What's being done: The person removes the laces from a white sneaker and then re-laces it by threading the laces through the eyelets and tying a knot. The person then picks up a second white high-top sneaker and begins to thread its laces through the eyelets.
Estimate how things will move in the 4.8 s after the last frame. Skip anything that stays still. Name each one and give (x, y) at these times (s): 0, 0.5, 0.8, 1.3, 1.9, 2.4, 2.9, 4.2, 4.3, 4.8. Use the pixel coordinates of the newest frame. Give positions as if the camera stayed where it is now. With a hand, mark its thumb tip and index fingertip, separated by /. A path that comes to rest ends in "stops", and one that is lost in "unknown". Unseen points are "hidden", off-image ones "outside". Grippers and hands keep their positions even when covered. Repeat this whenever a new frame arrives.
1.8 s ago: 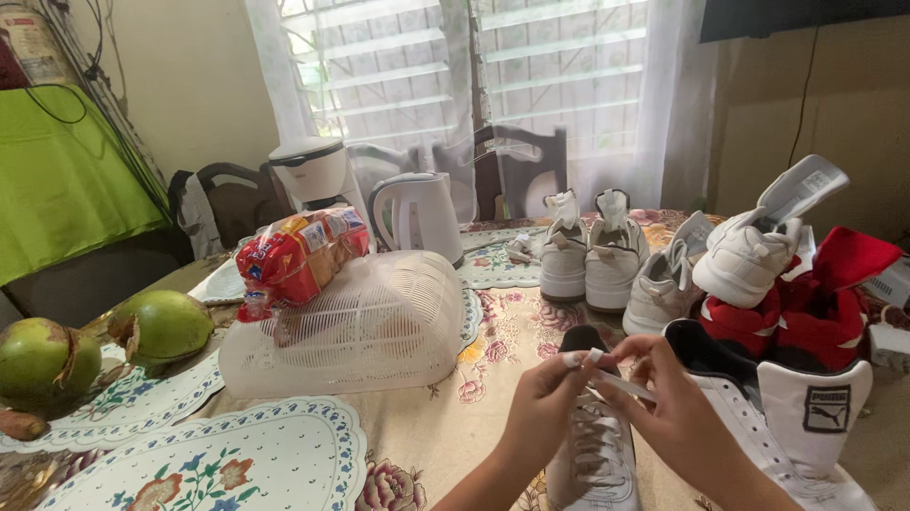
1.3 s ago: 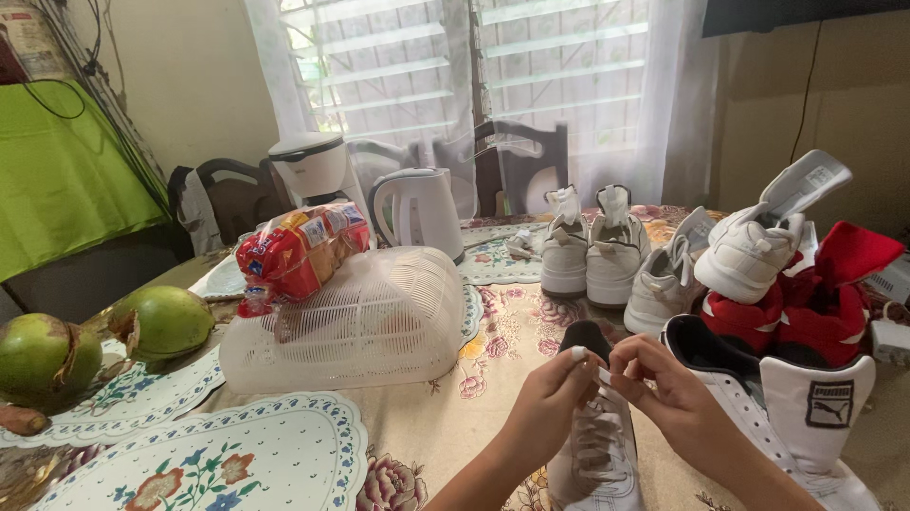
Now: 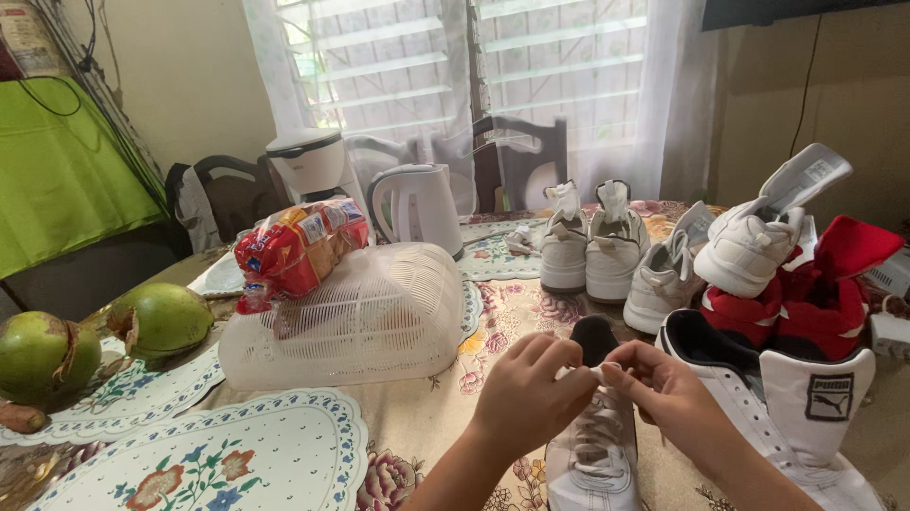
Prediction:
left hand: (597, 389)/(586, 383) (565, 397)/(543, 404) (592, 372)/(598, 383) (592, 363)/(607, 374) (614, 390)/(614, 367) (604, 381)/(608, 364) (600, 376)/(601, 355) (604, 390)/(593, 373) (603, 401)/(597, 385) (587, 360)/(596, 358)
right hand: (611, 373)/(606, 375) (653, 362)/(658, 370) (651, 407)/(656, 429) (651, 387)/(656, 405) (617, 379)/(606, 368) (626, 380)/(606, 349) (615, 383)/(618, 368) (615, 369)/(600, 369) (620, 367)/(615, 366) (651, 378)/(637, 369)

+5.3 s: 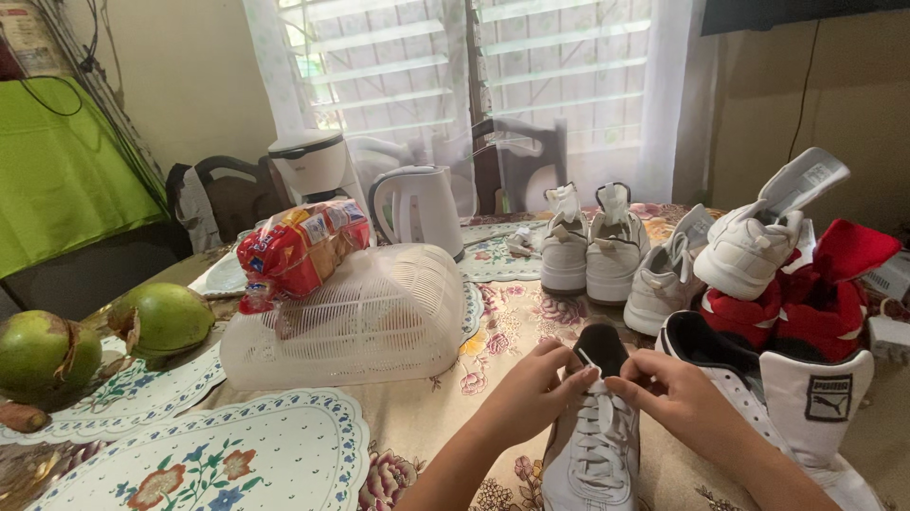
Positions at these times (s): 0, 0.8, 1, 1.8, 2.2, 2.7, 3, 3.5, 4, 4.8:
white laced sneaker with black trim: (594, 433) (588, 433) (576, 431) (571, 355) (590, 360) (583, 358) (606, 360) (608, 368) (542, 324) (519, 320)
white Puma sneaker with loose tongue: (785, 422) (785, 422) (785, 422) (785, 422) (785, 422) (785, 422) (785, 422) (785, 422) (785, 422) (759, 422)
left hand: (594, 376)/(579, 382) (558, 386)/(557, 382) (547, 385)/(540, 376) (521, 324)/(525, 334) (524, 330)/(527, 334) (516, 328)/(521, 330) (503, 341)/(520, 336) (523, 406)/(530, 353) (507, 350)/(492, 344) (530, 349)/(506, 340)
right hand: (607, 383)/(631, 401) (598, 370)/(590, 371) (568, 433)/(572, 348) (588, 411)/(617, 319) (603, 411)/(625, 330) (604, 396)/(625, 330) (637, 371)/(678, 289) (651, 345)/(689, 295) (653, 348)/(675, 286) (738, 354)/(779, 346)

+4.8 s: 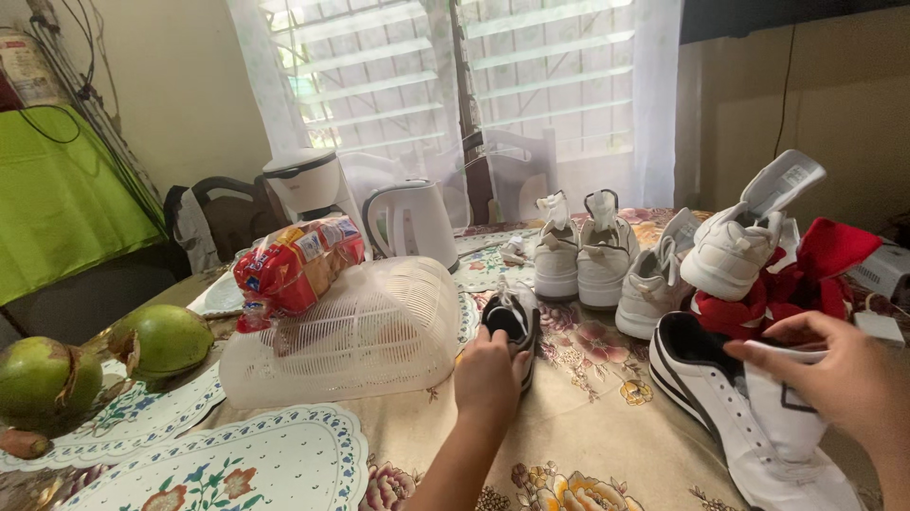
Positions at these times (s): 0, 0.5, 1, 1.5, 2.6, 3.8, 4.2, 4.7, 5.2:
white Puma sneaker with loose tongue: (754, 422) (708, 426) (651, 457) (656, 467) (639, 450) stops
loose white shoelace: hidden hidden hidden hidden (649, 363) (618, 388) (608, 345) (653, 316) (680, 303)
left hand: (529, 353)/(504, 345) (574, 357)/(570, 321) (614, 406)/(610, 409) (598, 444)/(620, 433) (617, 392)/(609, 358) (587, 363)/(586, 361) (523, 327)/(541, 333) (450, 300)/(466, 310) (473, 298)/(480, 275)
right hand: (735, 353)/(776, 344) (708, 366)/(712, 375) (665, 402)/(668, 400) (664, 408)/(633, 361) (756, 313)/(719, 299) (645, 412)/(644, 387) (696, 352)/(695, 341) (826, 312)/(806, 309) (883, 313)/(871, 292)

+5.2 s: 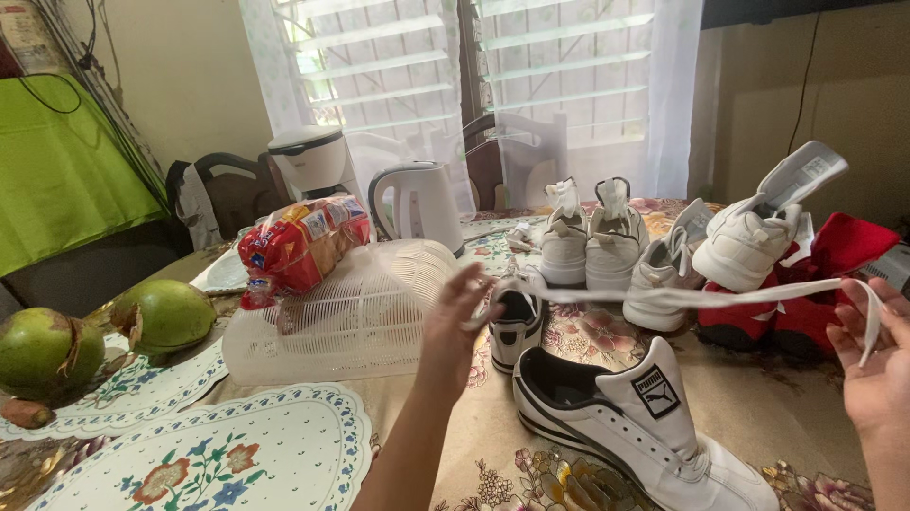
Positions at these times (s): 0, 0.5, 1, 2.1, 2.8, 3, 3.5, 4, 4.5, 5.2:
white laced sneaker with black trim: (518, 319) (518, 319) (518, 319) (579, 289) (584, 286) (574, 298) (577, 306) stops
white Puma sneaker with loose tongue: (636, 431) (657, 440) (662, 430) (662, 430) (662, 430) (662, 430) (662, 430) (652, 429) (633, 420) (609, 398)
loose white shoelace: (682, 298) (742, 377) (750, 353) (734, 361) (727, 357) (726, 358) (742, 360) (718, 387) (701, 371) (684, 367)
left hand: (474, 287)/(482, 265) (644, 402)/(623, 366) (561, 340)/(556, 328) (500, 344)/(497, 320) (495, 336)/(494, 313) (497, 345)/(500, 318) (655, 420)/(618, 354) (634, 411)/(613, 373) (606, 382)/(600, 348) (605, 441)/(610, 417)
right hand: (885, 312)/(874, 291) (814, 321)/(770, 285) (768, 321)/(722, 302) (729, 334)/(706, 296) (744, 340)/(710, 300) (735, 326)/(715, 300) (762, 311)/(753, 291) (725, 357)/(730, 360) (643, 410)/(651, 418) (635, 431)/(626, 422)

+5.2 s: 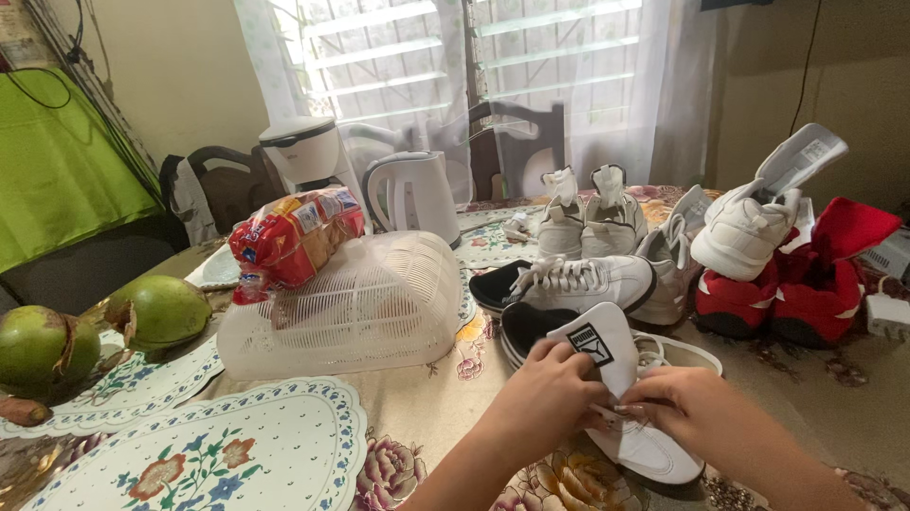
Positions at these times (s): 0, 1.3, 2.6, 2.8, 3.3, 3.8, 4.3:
white Puma sneaker with loose tongue: (604, 386) (592, 379) (565, 366) stops
loose white shoelace: (680, 353) (682, 373) stops
left hand: (601, 429)/(606, 405) (603, 419)/(608, 411) (579, 397)/(592, 386) (581, 398)/(592, 388) stops
right hand: (631, 418)/(622, 409) (623, 438)/(629, 428) (611, 407)/(621, 401) (615, 409)/(621, 400) (611, 405)/(615, 398) (607, 402)/(612, 394) (613, 406)/(622, 410)

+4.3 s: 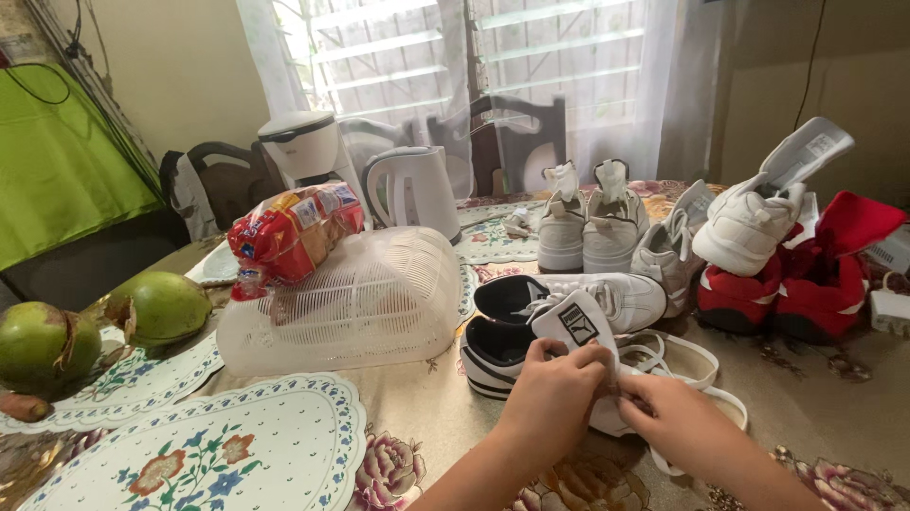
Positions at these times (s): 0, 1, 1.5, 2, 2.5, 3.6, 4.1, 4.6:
white Puma sneaker with loose tongue: (566, 365) (558, 373) (557, 381) (567, 386) (565, 388) (551, 385) stops
loose white shoelace: (681, 370) (678, 361) (675, 361) (687, 366) (692, 370) (682, 364) (663, 356) (665, 357)
left hand: (590, 396)/(593, 387) (587, 392)/(591, 376) (605, 427)/(591, 360) (596, 383)/(575, 337) (571, 365)/(551, 373) (593, 403)/(582, 382) (584, 399)/(586, 385) (583, 396)/(583, 386)
right hand: (617, 403)/(625, 407) (617, 389)/(620, 381) (615, 402)/(616, 385) (612, 417)/(616, 407) (621, 417)/(606, 400) (619, 392)/(611, 371) (615, 394)/(621, 385) (613, 393)/(615, 388)

